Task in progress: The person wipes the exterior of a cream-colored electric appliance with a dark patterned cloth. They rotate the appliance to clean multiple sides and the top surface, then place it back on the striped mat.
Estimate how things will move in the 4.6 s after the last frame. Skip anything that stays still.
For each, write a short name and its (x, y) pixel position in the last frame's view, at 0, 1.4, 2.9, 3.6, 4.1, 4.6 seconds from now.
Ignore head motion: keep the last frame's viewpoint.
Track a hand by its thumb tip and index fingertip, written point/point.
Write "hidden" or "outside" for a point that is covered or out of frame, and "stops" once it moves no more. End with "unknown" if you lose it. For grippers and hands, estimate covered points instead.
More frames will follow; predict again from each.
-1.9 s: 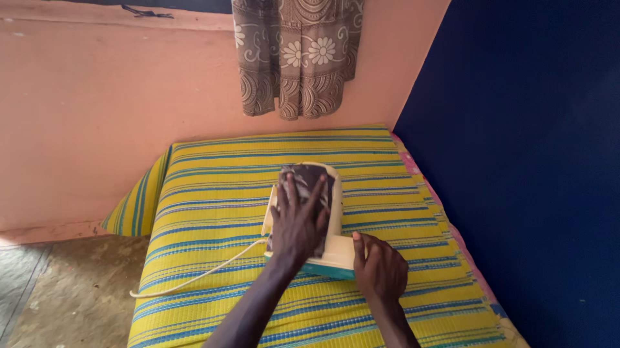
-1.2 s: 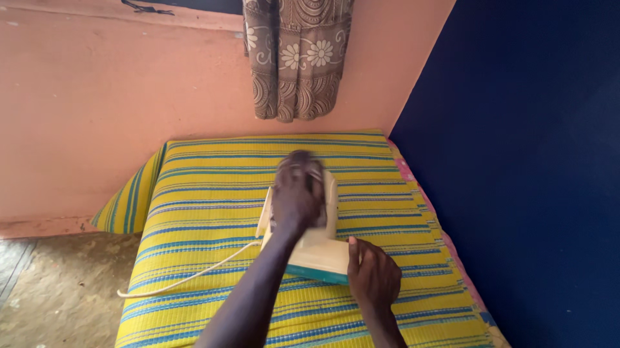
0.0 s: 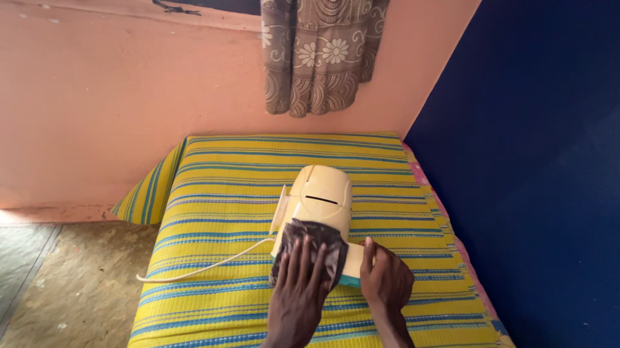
cream blender base with cord: (318, 224) (322, 279) (328, 290) (332, 280) (330, 286) (333, 289)
dark patterned cloth: (310, 247) (284, 298) (373, 311) (343, 328) (361, 261) (359, 317)
left hand: (328, 278)/(320, 241) (300, 322)/(271, 284) (341, 239)/(339, 213) (328, 227)/(325, 214) (338, 285)/(353, 231) (337, 280)/(347, 231)
right hand: (370, 238)/(367, 246) (345, 342)/(356, 303) (348, 309)/(357, 284) (325, 338)/(346, 312) (365, 259)/(367, 248) (351, 321)/(367, 293)

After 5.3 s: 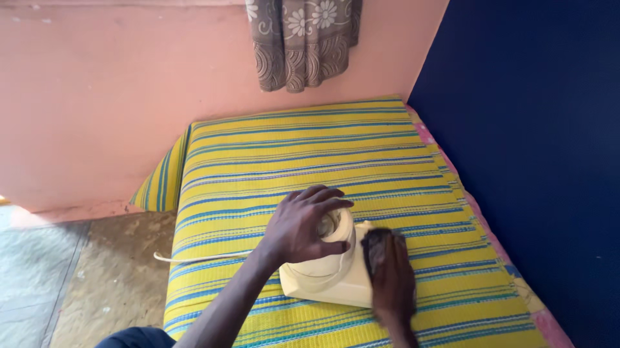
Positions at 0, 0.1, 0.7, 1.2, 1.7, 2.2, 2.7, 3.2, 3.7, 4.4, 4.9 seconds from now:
dark patterned cloth: (384, 253) (378, 275) (384, 250) (369, 242) (380, 245) (365, 245) (384, 249) (381, 241) (373, 242) (369, 234) (386, 240)
right hand: (380, 260)/(389, 238) (366, 278)/(382, 253) (388, 233)/(381, 228) (364, 231)/(374, 221) (366, 218)/(368, 225) (355, 223)/(370, 220) (363, 220)/(355, 224) (361, 218)/(364, 226) (355, 223)/(371, 224) (355, 221)/(368, 212) (371, 229)/(363, 225)

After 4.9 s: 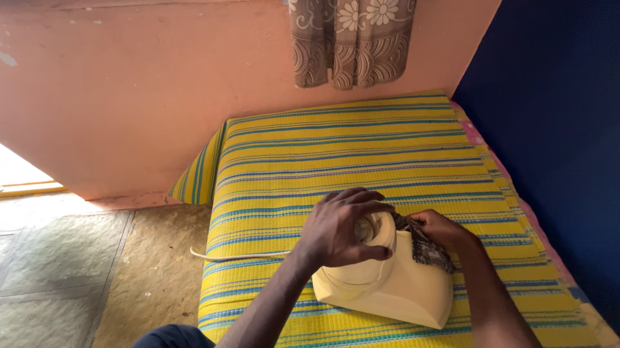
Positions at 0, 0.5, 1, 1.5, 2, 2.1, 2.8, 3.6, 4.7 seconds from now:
dark patterned cloth: (424, 246) (425, 248) (418, 235) (414, 270) (409, 282) (411, 275) (408, 292) (426, 309) (414, 254)
left hand: (386, 258)/(390, 209) (388, 259)/(390, 208) (387, 257)/(391, 208) (386, 257)/(390, 208) (383, 225)/(388, 206) (383, 226)/(388, 204) (383, 219)/(387, 206) (379, 224)/(384, 211) (388, 231)/(391, 204)
right hand: (408, 233)/(399, 228) (408, 240)/(394, 231) (414, 230)/(403, 220) (397, 278)/(403, 257) (394, 287)/(407, 265) (391, 284)/(402, 262) (384, 306)/(400, 278) (416, 301)/(450, 287) (418, 238)/(425, 224)

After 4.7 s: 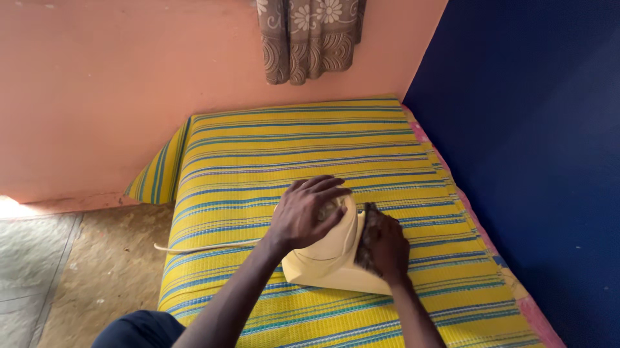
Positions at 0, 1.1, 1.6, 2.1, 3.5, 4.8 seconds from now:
cream blender base with cord: (337, 249) (332, 237) (332, 237) (330, 232) (336, 216) (334, 211)
dark patterned cloth: (370, 240) (341, 295) (289, 296) (254, 286) (319, 181) (306, 186)
left hand: (344, 212)/(347, 189) (295, 273)/(307, 276) (275, 294)/(280, 292) (242, 292)/(245, 278) (348, 192)/(338, 160) (332, 193)/(312, 161)
right hand: (373, 225)/(380, 213) (361, 292)/(353, 275) (347, 269)/(367, 235) (329, 206)/(336, 181) (370, 156)/(353, 145) (361, 163)/(351, 150)

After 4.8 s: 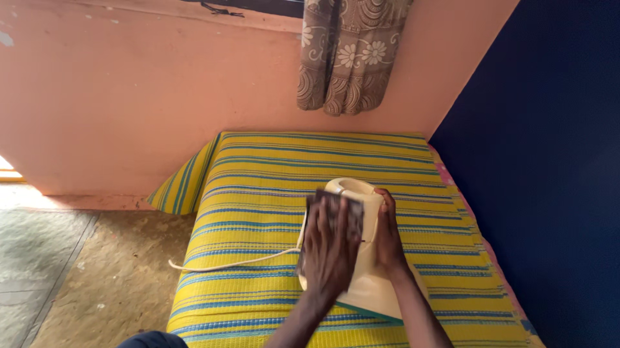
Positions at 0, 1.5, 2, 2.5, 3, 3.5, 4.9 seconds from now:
cream blender base with cord: (355, 251) (359, 245) (360, 242) (350, 246) (348, 247) (348, 251) (340, 253)
dark patterned cloth: (331, 224) (332, 250) (347, 259) (379, 287) (344, 286) (335, 203) (367, 269)
left hand: (357, 235)/(340, 200) (359, 259)/(343, 223) (372, 286)/(371, 249) (430, 308)/(430, 294) (359, 311)/(357, 278) (350, 210)/(333, 181) (408, 282)/(398, 262)
right hand: (387, 207)/(378, 193) (393, 199)/(381, 186) (391, 199)/(381, 186) (381, 204)/(374, 188) (378, 206)/(371, 190) (378, 205)/(372, 191) (371, 213)/(365, 197)

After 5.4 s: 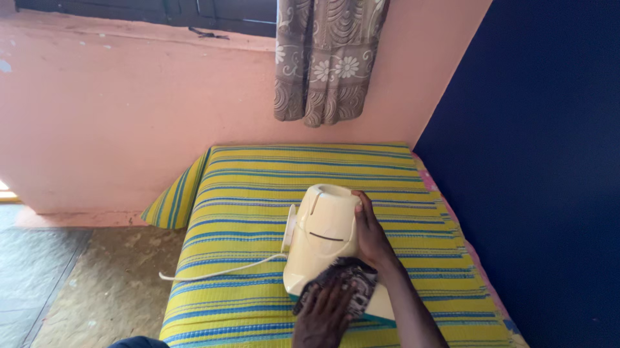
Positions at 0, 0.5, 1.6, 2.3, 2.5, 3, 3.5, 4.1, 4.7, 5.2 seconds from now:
cream blender base with cord: (331, 249) (336, 256) (325, 254) (330, 263) (328, 273) (334, 289) (334, 289) (334, 287) (341, 292) (337, 282)
dark patterned cloth: (341, 285) (315, 204) (354, 304) (354, 304) (364, 313) outside (391, 315) (382, 313) (387, 291) (375, 317)
left hand: (351, 318)/(351, 288) (326, 215)/(311, 187) (382, 341)/(395, 318) (391, 338)/(402, 313) outside/(406, 336) outside (370, 324)/(356, 297) (308, 288)/(299, 243) (292, 242)/(300, 233) (288, 242)/(299, 241)
right hand: (361, 207)/(354, 195) (358, 207)/(353, 196) (357, 214)/(352, 199) (358, 222)/(353, 205) (354, 236)/(351, 216) (362, 302)/(383, 265) outside (375, 314)/(385, 291) (373, 260)/(375, 258) (358, 321)/(368, 299)

